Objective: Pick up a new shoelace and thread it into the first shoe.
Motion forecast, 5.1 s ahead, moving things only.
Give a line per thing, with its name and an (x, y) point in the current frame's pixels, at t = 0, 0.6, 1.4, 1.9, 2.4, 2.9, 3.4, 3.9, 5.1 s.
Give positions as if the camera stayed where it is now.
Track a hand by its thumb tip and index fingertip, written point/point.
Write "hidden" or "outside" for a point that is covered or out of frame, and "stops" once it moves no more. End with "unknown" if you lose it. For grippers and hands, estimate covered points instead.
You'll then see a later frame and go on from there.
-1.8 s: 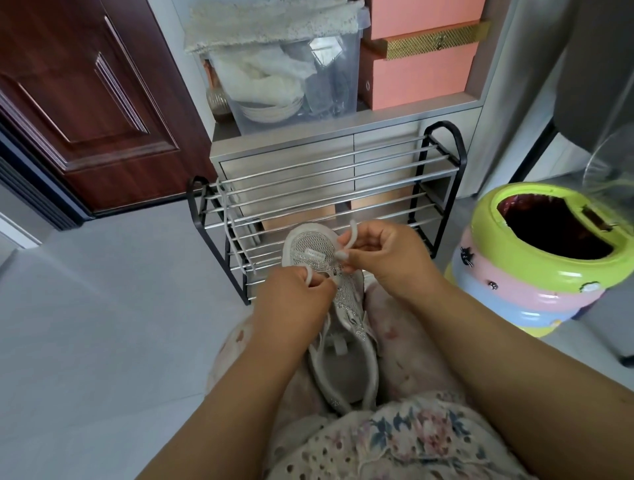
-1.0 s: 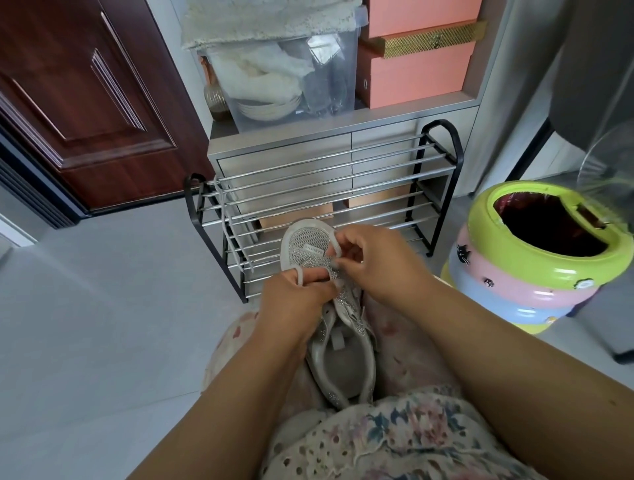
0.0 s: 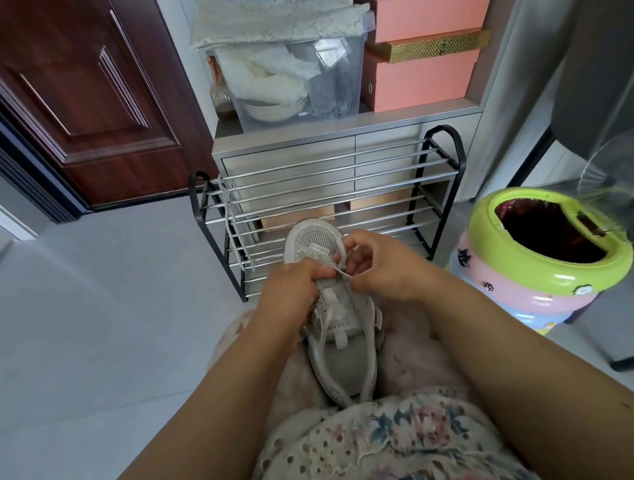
white shoelace: (339, 269) (343, 268) (330, 260) (278, 238) (289, 236) (287, 256) (281, 261) (277, 263) (298, 268)
left hand: (320, 263)/(339, 276) (343, 271)/(341, 284) (298, 228)/(317, 255) (219, 163)/(247, 158) (299, 250)/(299, 260) (292, 256)/(290, 258) (295, 268)/(286, 263) (287, 267)/(287, 265) (303, 265)/(294, 278)
right hand: (349, 286)/(336, 262) (360, 289)/(337, 262) (355, 285)/(336, 280) (287, 290)/(288, 281) (277, 220)/(283, 234) (302, 260)/(344, 272) (306, 265)/(332, 277) (306, 296)/(318, 286) (307, 298)/(308, 284)

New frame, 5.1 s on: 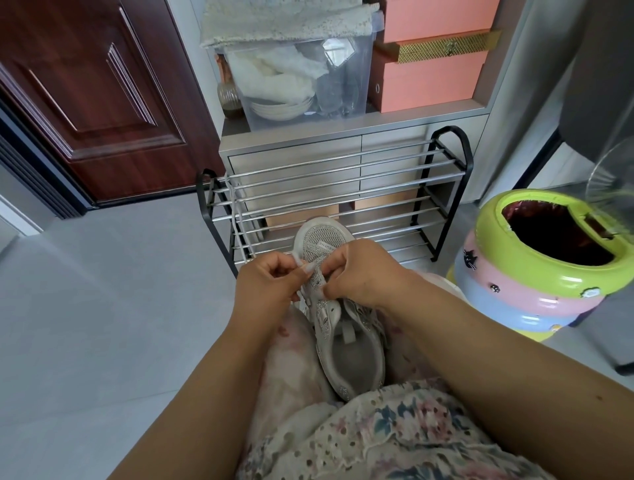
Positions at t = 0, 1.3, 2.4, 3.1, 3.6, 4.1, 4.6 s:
white shoelace: (307, 265) (346, 296) (314, 274) (310, 274) (313, 276) (320, 282) (340, 289)
left hand: (312, 263)/(303, 276) (311, 264)/(309, 268) (310, 283)/(309, 257) (301, 278)/(307, 280) (301, 284)/(305, 287) (308, 282)/(313, 265) (311, 254)/(325, 259)
right hand: (317, 295)/(317, 282) (343, 294)/(323, 278) (341, 289)/(319, 268) (321, 277)/(313, 268) (310, 274)/(320, 271) (336, 304)/(348, 307) (333, 283)/(354, 280)

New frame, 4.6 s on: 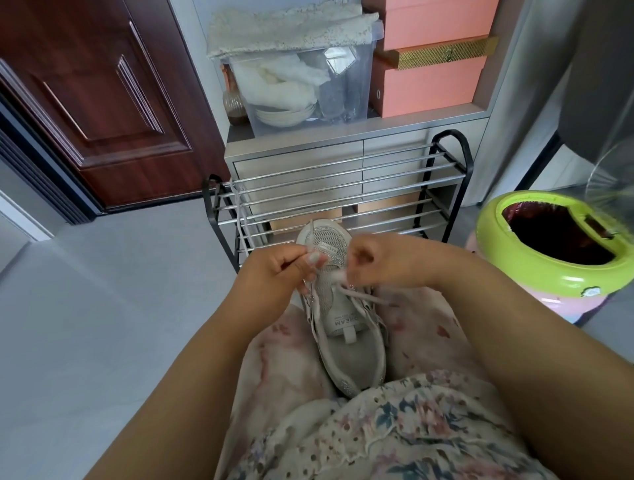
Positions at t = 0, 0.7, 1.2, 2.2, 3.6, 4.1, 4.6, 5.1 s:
white shoelace: (342, 287) (322, 225) (321, 204) (319, 204) (312, 229) (304, 230) (304, 188) (302, 180)
left hand: (314, 253)/(327, 258) (319, 218)/(326, 218) (326, 209)/(326, 218) (325, 216)/(332, 239) (302, 268)/(297, 266) (284, 202)/(300, 213) (295, 102)/(327, 123) (293, 90)/(320, 104)
right hand: (334, 281)/(355, 278) (328, 223)/(330, 218) (313, 191)/(315, 185) (306, 177)/(309, 196) (309, 234)/(311, 247) (312, 239)/(321, 254) (310, 234)/(316, 250) (313, 205)/(322, 225)

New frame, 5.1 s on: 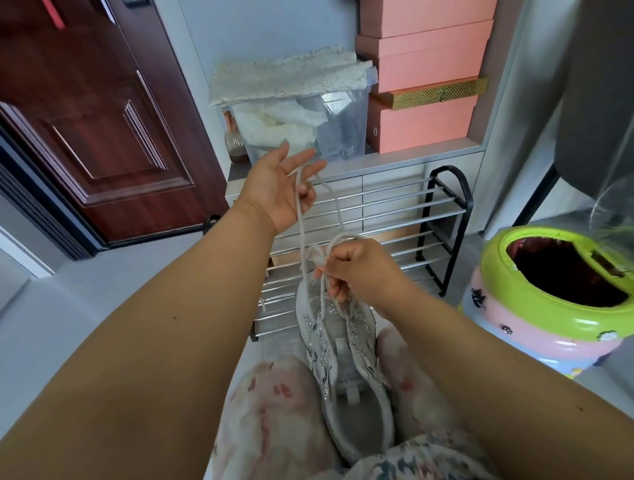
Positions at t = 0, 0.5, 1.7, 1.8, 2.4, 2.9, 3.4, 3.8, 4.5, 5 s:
white shoelace: (302, 233) (292, 228) (309, 201) (308, 192) (306, 202) (311, 222) (311, 226) (310, 211) (317, 268) (317, 270)
left hand: (291, 145)/(318, 156) (309, 148)/(317, 151) (288, 128)/(303, 109) (292, 139)/(305, 133) (305, 172)/(313, 176) (312, 173)/(319, 175) (282, 165)/(319, 190) (311, 217)/(339, 240) (325, 238)/(331, 250) (323, 239)/(331, 251)
right hand: (313, 259)/(323, 282) (316, 250)/(323, 270) (312, 155)/(304, 168) (306, 126)/(303, 139) (295, 103)/(291, 115) (304, 238)/(316, 257) (309, 212)/(314, 229) (299, 144)/(293, 156) (320, 272)/(334, 286) (313, 262)/(320, 283)

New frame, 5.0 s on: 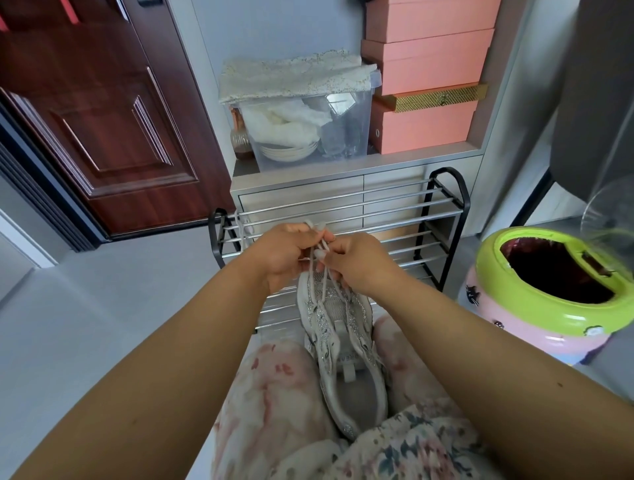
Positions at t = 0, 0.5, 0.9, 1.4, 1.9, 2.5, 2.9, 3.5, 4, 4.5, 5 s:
white shoelace: (319, 257) (321, 253) (317, 247) (334, 245) (329, 243) (290, 276) (300, 272) (316, 236) (285, 265) (292, 292) (295, 313)
left hand: (326, 228)/(333, 240) (317, 271)/(329, 273) (326, 272)/(336, 278) (329, 254)/(334, 270) (329, 243)/(325, 229) (260, 260)/(274, 273) (297, 293)/(315, 282) (303, 267)/(311, 292) (266, 224)/(286, 241) (295, 293)/(300, 293) (307, 317)/(301, 313)
right hand: (316, 249)/(322, 269) (312, 218)/(315, 236) (309, 194)/(306, 213) (328, 187)/(327, 210) (302, 175)/(304, 202) (299, 264)/(309, 277) (297, 251)/(297, 256) (341, 195)/(335, 199) (291, 295)/(304, 295) (309, 258)/(315, 277) (310, 338)/(325, 328)

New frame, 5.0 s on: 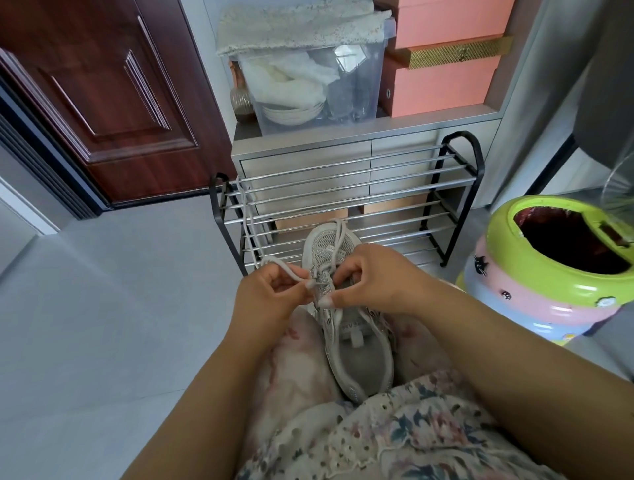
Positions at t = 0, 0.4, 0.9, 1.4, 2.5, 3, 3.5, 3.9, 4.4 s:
white shoelace: (300, 277) (298, 279) (300, 278) (305, 277) (324, 268) (327, 270) (330, 274) (342, 279) (346, 274)
left hand: (312, 282)/(306, 277) (310, 284)/(307, 282) (313, 282)/(310, 280) (319, 279)/(320, 279) (218, 213)/(226, 230) (246, 228)/(243, 247) (292, 257)/(291, 257) (317, 279)/(316, 281) (325, 277)/(322, 276)
right hand: (316, 302)/(331, 293) (321, 306)/(323, 290) (323, 301)/(318, 284) (333, 287)/(332, 291) (402, 211)/(407, 210) (374, 227)/(377, 245) (381, 277)/(392, 276) (375, 242)/(399, 242) (387, 253)/(399, 256)

